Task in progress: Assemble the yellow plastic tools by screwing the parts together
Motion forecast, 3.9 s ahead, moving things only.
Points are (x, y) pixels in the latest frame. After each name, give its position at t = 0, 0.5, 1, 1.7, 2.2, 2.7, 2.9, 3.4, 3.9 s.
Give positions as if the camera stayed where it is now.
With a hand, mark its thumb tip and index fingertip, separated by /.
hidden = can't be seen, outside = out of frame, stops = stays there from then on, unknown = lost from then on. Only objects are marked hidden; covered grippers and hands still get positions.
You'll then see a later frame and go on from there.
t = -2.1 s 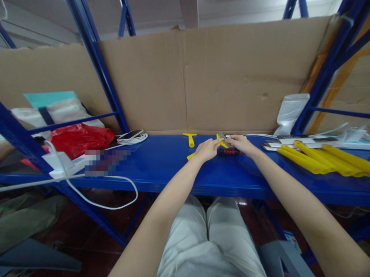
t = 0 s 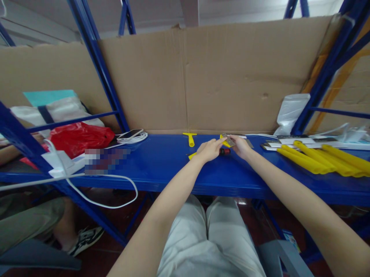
yellow plastic clamp plate: hidden hidden (232, 142) (240, 141) (238, 142) (236, 139) (236, 136) (229, 143) (227, 143)
right hand: (228, 136)/(222, 137) (231, 145)/(229, 145) (235, 145)/(234, 147) (244, 133)/(243, 134) (237, 139)/(237, 139) (233, 138)/(237, 139) (233, 133)/(234, 134) (225, 137)/(227, 139) (223, 140)/(230, 141)

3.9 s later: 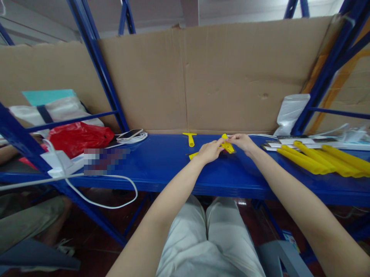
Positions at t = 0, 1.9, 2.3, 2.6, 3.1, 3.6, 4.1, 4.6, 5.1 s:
left hand: (222, 148)/(224, 142) (222, 150)/(223, 147) (221, 149)/(222, 145) (222, 149)/(224, 146) (222, 150)/(223, 147) (222, 150)/(224, 148) (222, 150)/(224, 148) (219, 146)/(220, 141) (215, 148)/(218, 137)

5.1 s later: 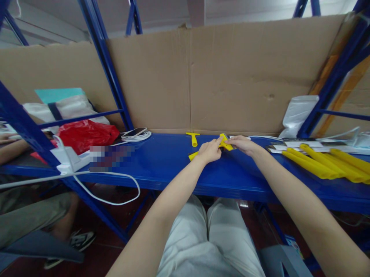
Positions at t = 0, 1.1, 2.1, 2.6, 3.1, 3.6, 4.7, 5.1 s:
yellow plastic clamp plate: (225, 142) (228, 145) (228, 144) (228, 144) (225, 141) (218, 131) (211, 136) (206, 136)
left hand: (219, 149)/(222, 137) (220, 150)/(224, 140) (221, 149)/(224, 139) (221, 149)/(225, 140) (219, 147)/(223, 137) (219, 141)/(219, 140) (214, 142)/(213, 140) (211, 141)/(210, 139)
right hand: (222, 141)/(225, 145) (253, 140)/(248, 139) (250, 142)/(248, 143) (249, 138)/(246, 139) (239, 134)/(236, 135) (227, 134)/(226, 136) (221, 148)/(221, 141) (222, 152)/(225, 151)

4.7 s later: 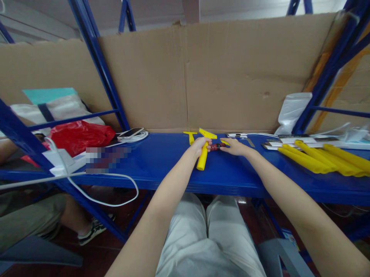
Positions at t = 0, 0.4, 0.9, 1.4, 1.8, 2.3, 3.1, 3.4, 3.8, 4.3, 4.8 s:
red and black screwdriver: (215, 147) (215, 148) (231, 132) (232, 129) (233, 129) (235, 130) (234, 131) (233, 130) (233, 130) (233, 129) (235, 132)
right hand: (219, 146)/(218, 140) (219, 150)/(222, 149) (238, 119)/(242, 123) (241, 117)/(244, 121) (243, 116)/(245, 121) (246, 117)/(247, 121) (242, 120)/(244, 121) (244, 117)/(245, 123) (244, 117)/(249, 124) (246, 114)/(247, 123) (246, 116)/(250, 125)

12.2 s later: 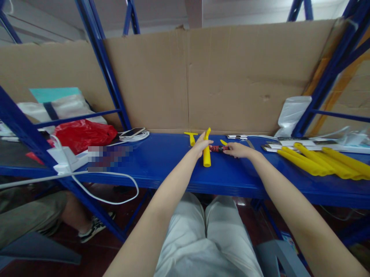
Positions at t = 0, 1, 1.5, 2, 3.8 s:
yellow plastic clamp plate: (208, 134) (212, 141) stops
left hand: (212, 142)/(208, 133) (211, 146)/(214, 140) stops
right hand: (223, 151)/(224, 151) (245, 143)/(241, 139) (243, 144)/(238, 142) (245, 144)/(241, 138) (239, 145)/(239, 146)

